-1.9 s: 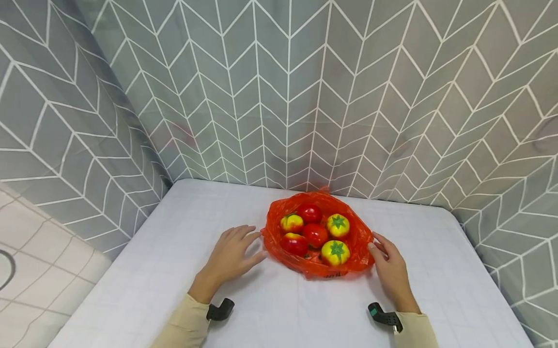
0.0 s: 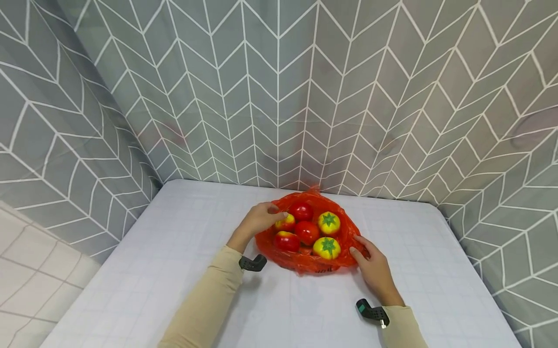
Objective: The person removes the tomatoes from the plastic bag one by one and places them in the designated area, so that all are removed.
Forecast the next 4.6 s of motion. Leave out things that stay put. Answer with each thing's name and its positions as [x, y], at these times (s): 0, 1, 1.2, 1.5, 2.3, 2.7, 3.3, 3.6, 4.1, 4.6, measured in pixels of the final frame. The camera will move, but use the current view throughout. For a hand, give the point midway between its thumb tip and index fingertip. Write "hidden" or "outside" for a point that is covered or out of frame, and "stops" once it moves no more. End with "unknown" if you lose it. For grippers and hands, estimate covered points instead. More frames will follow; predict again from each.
yellow-red tomato with green stem: [285, 221] [286, 221] [286, 220] [284, 217] [283, 212] [286, 211] [280, 210] [277, 208] [271, 208] [262, 211]
left hand: [280, 216] [283, 221] [284, 219] [283, 217] [282, 210] [285, 210] [280, 209] [277, 206] [270, 207] [261, 211]
right hand: [353, 244] [348, 244] [346, 244] [346, 234] [345, 240] stops

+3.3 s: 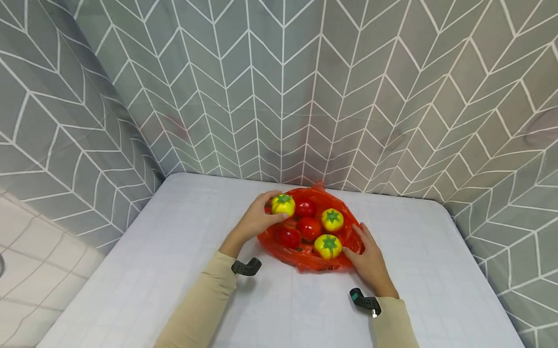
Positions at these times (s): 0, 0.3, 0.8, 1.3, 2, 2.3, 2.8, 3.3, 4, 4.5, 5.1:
yellow-red tomato with green stem: [282, 206] [280, 204] [274, 204] [265, 207] [247, 204] [243, 204] [237, 206] [234, 208] [234, 212] stops
left hand: [283, 205] [280, 202] [273, 203] [264, 206] [245, 203] [241, 203] [235, 205] [231, 209] [232, 211] stops

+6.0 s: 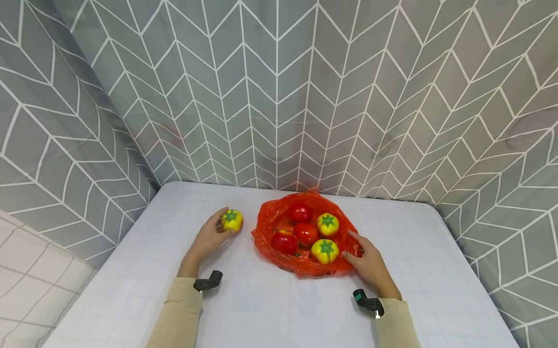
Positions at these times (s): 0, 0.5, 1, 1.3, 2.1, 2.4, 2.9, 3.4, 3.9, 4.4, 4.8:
left hand: [228, 221] [229, 220] [228, 219] [223, 213] [237, 207] [246, 209] [262, 218] [275, 219] [283, 223] [285, 225] [285, 229]

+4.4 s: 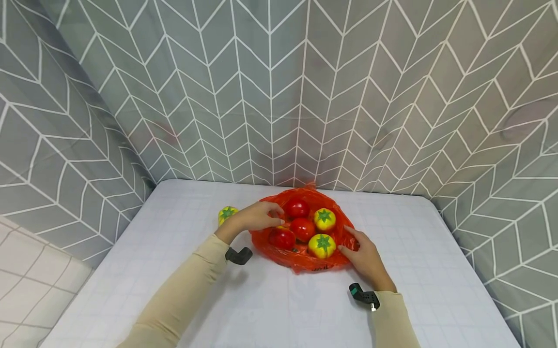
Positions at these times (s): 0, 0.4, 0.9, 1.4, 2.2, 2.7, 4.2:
yellow-red tomato with green stem: [282, 238] [282, 238] [282, 238] [283, 236] [283, 234] [283, 230] [279, 227]
left hand: [282, 222] [282, 226] [284, 231] [286, 236] [283, 236] [283, 230] [277, 227]

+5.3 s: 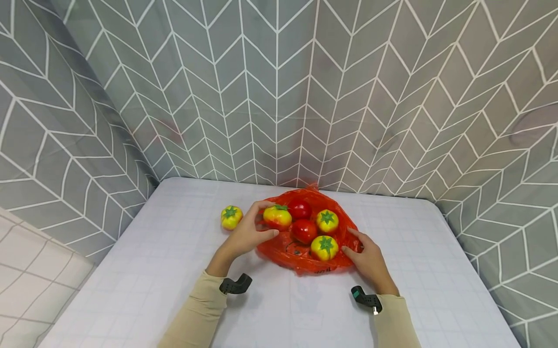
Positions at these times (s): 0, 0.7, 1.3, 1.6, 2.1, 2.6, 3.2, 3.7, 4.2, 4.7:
yellow-red tomato with green stem: [277, 217] [273, 216] [266, 214] [263, 214] [255, 211] [246, 209] [237, 206] [224, 204] [215, 208] [207, 209]
left hand: [274, 220] [268, 213] [262, 212] [261, 210] [255, 209] [245, 207] [235, 202] [222, 200] [211, 203] [202, 206]

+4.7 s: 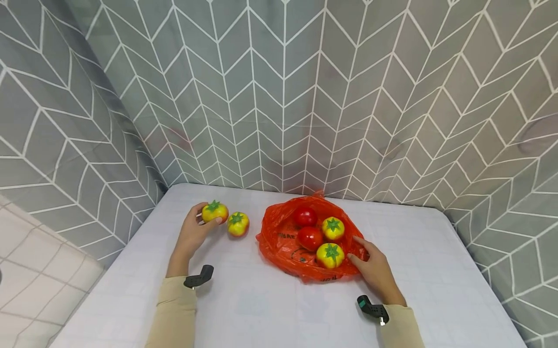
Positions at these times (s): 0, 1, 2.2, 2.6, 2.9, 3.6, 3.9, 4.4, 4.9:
left hand: [209, 211] [208, 221] [209, 219] [207, 217] [203, 210] [208, 206] [224, 204] [261, 203] [282, 205]

